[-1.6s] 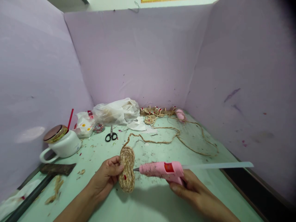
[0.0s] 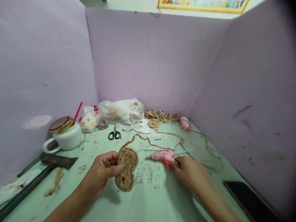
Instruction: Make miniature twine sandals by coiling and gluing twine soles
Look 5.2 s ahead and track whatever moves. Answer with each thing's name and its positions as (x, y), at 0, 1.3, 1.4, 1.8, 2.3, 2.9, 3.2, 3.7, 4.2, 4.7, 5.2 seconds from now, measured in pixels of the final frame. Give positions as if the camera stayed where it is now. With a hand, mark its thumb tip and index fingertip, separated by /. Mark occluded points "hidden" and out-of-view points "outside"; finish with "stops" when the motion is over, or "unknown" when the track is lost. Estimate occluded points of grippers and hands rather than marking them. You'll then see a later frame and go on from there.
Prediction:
coiled twine sandal sole: (126, 169) (129, 176) (130, 178) (132, 176) (134, 176) (135, 176) (135, 174) (135, 173) (135, 171) stops
long braided twine strand: (150, 144) (148, 150) (150, 152) (153, 159) (153, 164) (150, 166) (147, 167) (147, 168) (144, 168) (144, 166) (176, 155)
left hand: (126, 167)/(126, 164) (129, 177)/(128, 172) (130, 177)/(129, 172) (132, 176)/(131, 173) (134, 174)/(133, 172) (135, 173)/(134, 170) (136, 171)/(135, 168) (137, 169)/(135, 168) (136, 167)/(133, 167) (135, 167)/(132, 166) (140, 179)/(138, 173)
right hand: (167, 158)/(173, 168) (156, 149)/(159, 156) (155, 151)/(158, 160) (159, 164)/(156, 161) (159, 168)/(157, 169) (153, 173)/(148, 169) (150, 172)/(146, 172) (150, 171)/(147, 174) (150, 173)/(143, 173) (147, 172)/(142, 171) (144, 180)/(141, 164)

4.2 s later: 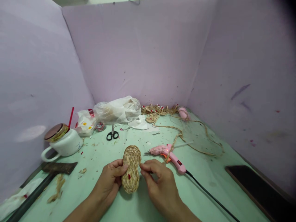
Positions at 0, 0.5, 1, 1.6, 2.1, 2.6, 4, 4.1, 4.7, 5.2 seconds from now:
coiled twine sandal sole: (131, 169) (131, 168) (132, 168) (134, 180) (137, 182) (138, 184) (137, 188) (137, 186) (139, 185) (142, 193)
long braided twine strand: (141, 165) (141, 163) (172, 148) (171, 149) (172, 146) (171, 146) (169, 145) (169, 144) (169, 139) (158, 184)
left hand: (132, 165)/(130, 165) (131, 165)/(129, 164) (137, 176)/(135, 170) (128, 170)/(130, 171) (129, 180)/(133, 174) (128, 180)/(136, 173) (128, 177)/(132, 175) (127, 174)/(130, 172) (130, 189)/(131, 178) (133, 190)/(132, 184)
right hand: (146, 169)/(139, 170) (144, 169)/(138, 169) (142, 177)/(137, 161) (142, 172)/(136, 167) (149, 170)/(147, 176) (149, 171)/(146, 174) (147, 194)/(144, 181) (153, 172)/(148, 166) (147, 169)/(152, 178) (152, 178)/(161, 190)

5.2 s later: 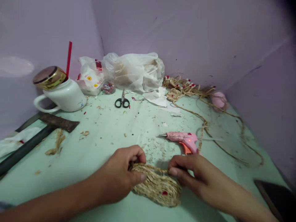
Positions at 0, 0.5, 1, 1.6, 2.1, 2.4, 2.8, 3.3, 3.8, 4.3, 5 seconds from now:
coiled twine sandal sole: (155, 185) (159, 199) (158, 194) (156, 193) (156, 192) (157, 193) (156, 190) (155, 190) (145, 189) (151, 191) (151, 192)
long braided twine strand: (167, 171) (175, 180) (172, 176) (207, 147) (208, 148) (205, 147) stops
left hand: (143, 176)/(143, 169) (154, 185)/(147, 173) (153, 183)/(145, 170) (150, 202)/(163, 179) (152, 205)/(160, 184) (152, 205)/(159, 190) (154, 201)/(154, 187) (149, 205)/(154, 187) (138, 183)/(156, 175) (143, 200)/(151, 185) (147, 204)/(151, 189)
right hand: (168, 169)/(176, 185) (177, 178)/(182, 196) (175, 178)/(173, 182) (174, 182)/(165, 185) (176, 186)/(166, 185) (178, 184)/(167, 182) (169, 212)/(164, 195) (165, 205)/(161, 194) (155, 206)/(150, 202) (155, 206)/(153, 196) (157, 207)/(152, 202)

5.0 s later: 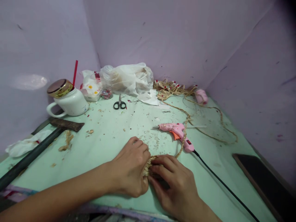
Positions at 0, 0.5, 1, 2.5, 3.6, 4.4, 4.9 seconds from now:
coiled twine sandal sole: (148, 168) (153, 166) (153, 167) (144, 147) (146, 162) (108, 150) (133, 141)
long braided twine strand: (185, 130) (185, 130) (185, 130) (185, 130) (161, 138) (184, 101) (256, 27)
left hand: (146, 177)/(148, 167) (149, 178)/(148, 168) (148, 177)/(149, 170) (140, 156)/(141, 146) (140, 170)/(143, 160) (81, 159)/(129, 146) (130, 150)/(135, 143)
right hand: (153, 176)/(149, 172) (157, 178)/(151, 177) (157, 176)/(153, 181) (187, 138)/(186, 130) (169, 144)/(159, 138) (201, 88)/(192, 88) outside

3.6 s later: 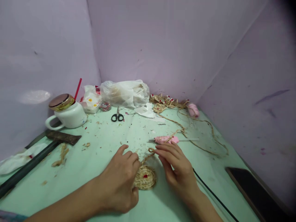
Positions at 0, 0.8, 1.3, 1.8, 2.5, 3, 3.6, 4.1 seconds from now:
coiled twine sandal sole: (142, 177) (108, 166) (130, 156) (143, 178) (145, 185) (145, 186) (141, 165) (142, 164)
long braided twine strand: (157, 151) (178, 115) (229, 60) (201, 122) (198, 162) stops
left hand: (137, 187)/(140, 175) (87, 175)/(127, 162) (127, 165)/(132, 158) (127, 184)/(140, 173) (135, 190)/(146, 177) (136, 193)/(143, 182) (145, 171)/(141, 156) (140, 161)/(137, 160)
right hand: (164, 158)/(154, 152) (191, 106)/(183, 105) (257, 27)/(258, 16) (189, 110)/(187, 111) (163, 171)/(157, 175) (161, 172)/(153, 174) (151, 174)/(146, 176) (153, 164)/(159, 148)

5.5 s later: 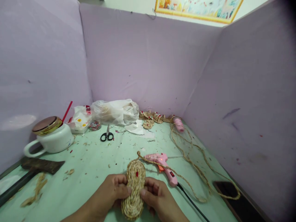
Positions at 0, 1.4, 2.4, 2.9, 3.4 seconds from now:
coiled twine sandal sole: (134, 189) (136, 193) (137, 194) (138, 195) (138, 197)
left hand: (136, 190)/(137, 189) (139, 197)/(140, 195) (138, 200)/(140, 194) (138, 201)/(139, 197) (137, 202)/(139, 198)
right hand: (136, 192)/(132, 189) (142, 194)/(143, 183) (143, 195)/(144, 185) (143, 196)/(143, 183) (143, 198)/(141, 184)

